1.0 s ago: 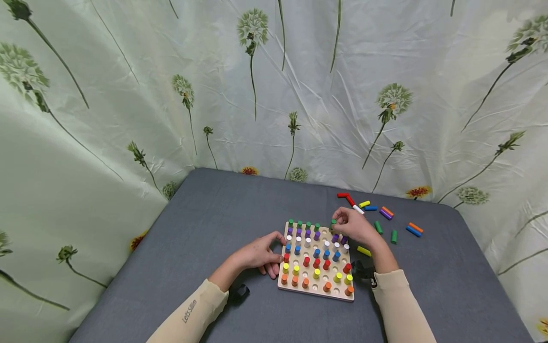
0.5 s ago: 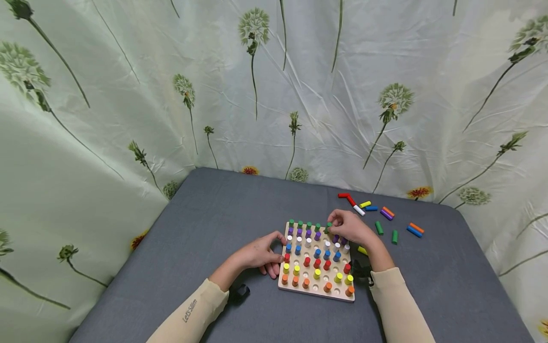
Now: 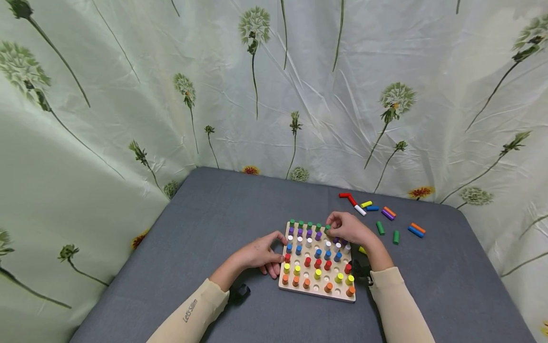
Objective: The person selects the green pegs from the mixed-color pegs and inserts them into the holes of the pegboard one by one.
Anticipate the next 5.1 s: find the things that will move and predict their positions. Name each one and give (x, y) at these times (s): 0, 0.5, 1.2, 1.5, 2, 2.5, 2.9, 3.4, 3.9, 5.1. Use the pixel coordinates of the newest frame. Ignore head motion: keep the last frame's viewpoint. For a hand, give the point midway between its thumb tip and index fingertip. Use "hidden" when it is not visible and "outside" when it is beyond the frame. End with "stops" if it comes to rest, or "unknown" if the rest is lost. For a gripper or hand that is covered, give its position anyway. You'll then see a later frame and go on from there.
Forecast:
green cylindrical peg: (380, 228) (380, 228) (380, 228) (380, 228) (380, 228) (378, 225) (374, 215) (363, 215) (350, 221) (337, 230)
right hand: (327, 232) (336, 225) (372, 216) (380, 222) (383, 227) (378, 225) (373, 219) (361, 217) (348, 222) (337, 232)

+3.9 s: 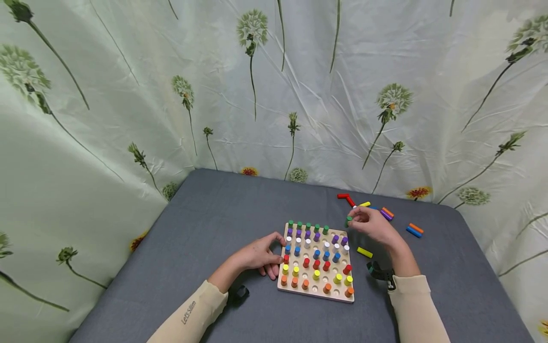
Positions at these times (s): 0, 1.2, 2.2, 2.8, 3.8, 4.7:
green cylindrical peg: (348, 221) (335, 230) stops
green cylindrical peg: (395, 237) (395, 237) (395, 237) (395, 237) (393, 236) (372, 221)
right hand: (347, 222) (335, 232) (359, 220) (390, 228) (396, 239) (371, 227)

